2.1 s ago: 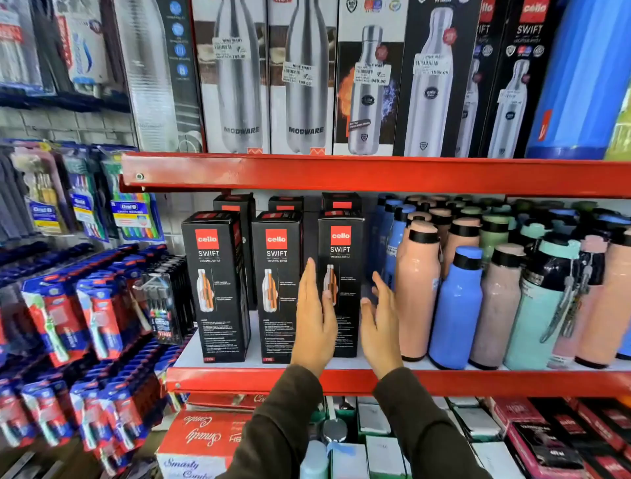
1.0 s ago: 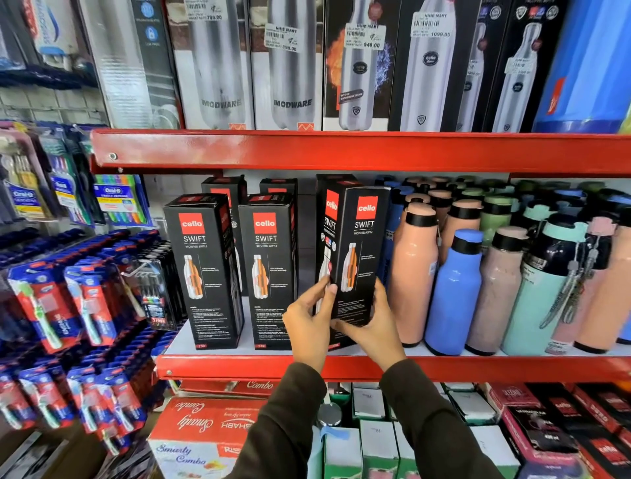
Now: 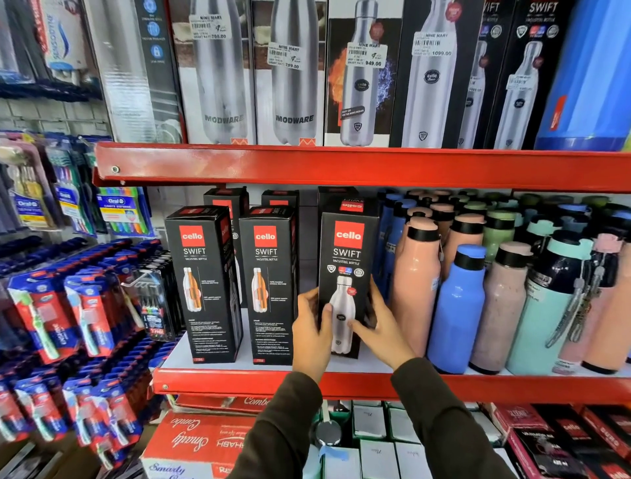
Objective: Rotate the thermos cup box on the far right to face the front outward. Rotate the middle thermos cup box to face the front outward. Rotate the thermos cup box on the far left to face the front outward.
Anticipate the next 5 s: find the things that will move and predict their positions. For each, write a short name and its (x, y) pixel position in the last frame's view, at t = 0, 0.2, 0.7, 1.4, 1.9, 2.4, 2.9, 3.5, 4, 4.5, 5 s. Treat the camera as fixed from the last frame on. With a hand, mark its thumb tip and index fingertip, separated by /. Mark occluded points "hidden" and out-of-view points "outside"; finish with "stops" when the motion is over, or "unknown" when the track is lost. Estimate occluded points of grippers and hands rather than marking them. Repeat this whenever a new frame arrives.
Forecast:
left hand: (327, 305)/(325, 291) (326, 306)/(322, 293) (323, 312)/(317, 298) (277, 323)/(276, 306) (248, 323)/(246, 306) (229, 310)/(248, 302) (243, 314)/(244, 296) (251, 325)/(245, 306) (251, 326)/(248, 301) (249, 333)/(238, 306) (187, 324)/(165, 300)
right hand: (351, 323)/(365, 276) (349, 320)/(360, 282) (349, 321)/(357, 283) (332, 329)/(331, 313) (281, 335)/(286, 306) (256, 342)/(282, 302) (253, 334)/(289, 293) (281, 327)/(292, 288) (286, 330)/(294, 292) (286, 333)/(289, 309) (234, 330)/(233, 305)

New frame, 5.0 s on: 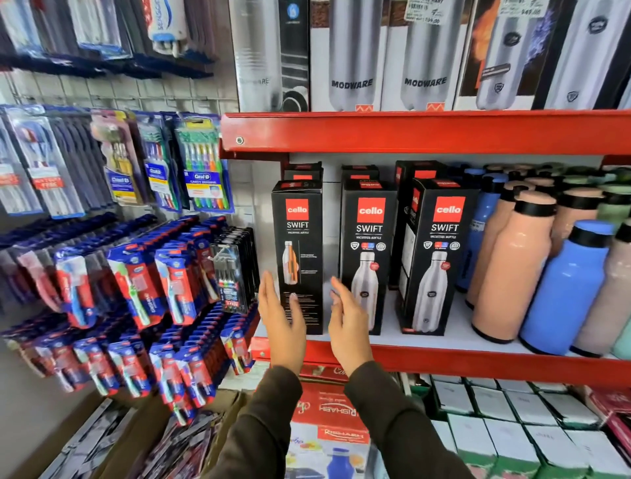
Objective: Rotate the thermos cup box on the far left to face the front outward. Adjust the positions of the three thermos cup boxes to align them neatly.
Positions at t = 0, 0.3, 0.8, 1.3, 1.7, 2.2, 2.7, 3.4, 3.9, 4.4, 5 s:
black Cello Swift bottle box: (299, 257) (303, 256) (293, 250) (291, 248) (291, 246) (299, 254) (299, 257) (296, 261) stops
left hand: (293, 295)/(270, 273) (290, 294)/(281, 277) (264, 283)/(278, 274) (270, 280)/(281, 264) (275, 286)/(277, 272) (284, 292)/(281, 276) (281, 297)/(279, 280) (278, 305)/(277, 289) (357, 295)/(349, 264) (347, 290)/(342, 281) (349, 301)/(341, 289)
right hand: (338, 302)/(333, 278) (323, 305)/(325, 282) (281, 310)/(315, 269) (284, 308)/(321, 259) (304, 303)/(321, 261) (315, 307)/(322, 268) (317, 303)/(323, 274) (317, 310)/(320, 285) (392, 295)/(402, 273) (384, 295)/(388, 285) (391, 310)/(389, 294)

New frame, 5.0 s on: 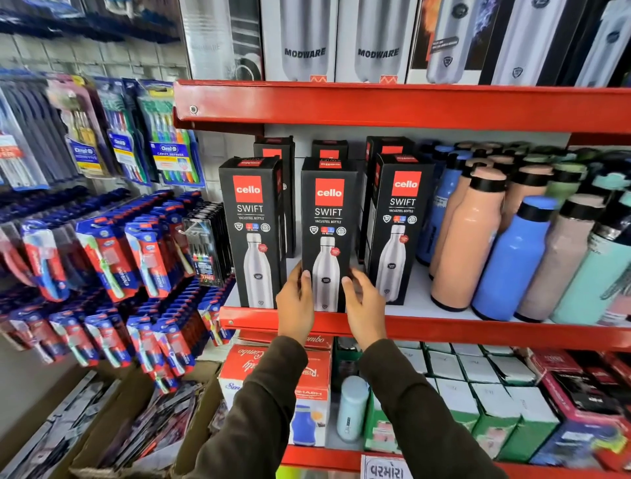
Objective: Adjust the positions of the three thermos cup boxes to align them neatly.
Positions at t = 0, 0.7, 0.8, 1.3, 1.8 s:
left hand: (306, 272)/(301, 261) (388, 258)/(370, 239) (381, 258)/(365, 243) (374, 266)/(366, 256) (375, 275)/(368, 265)
right hand: (346, 280)/(346, 266) (415, 262)/(421, 247) (412, 265)/(414, 251) (412, 274)/(412, 261) (418, 283)/(415, 268)

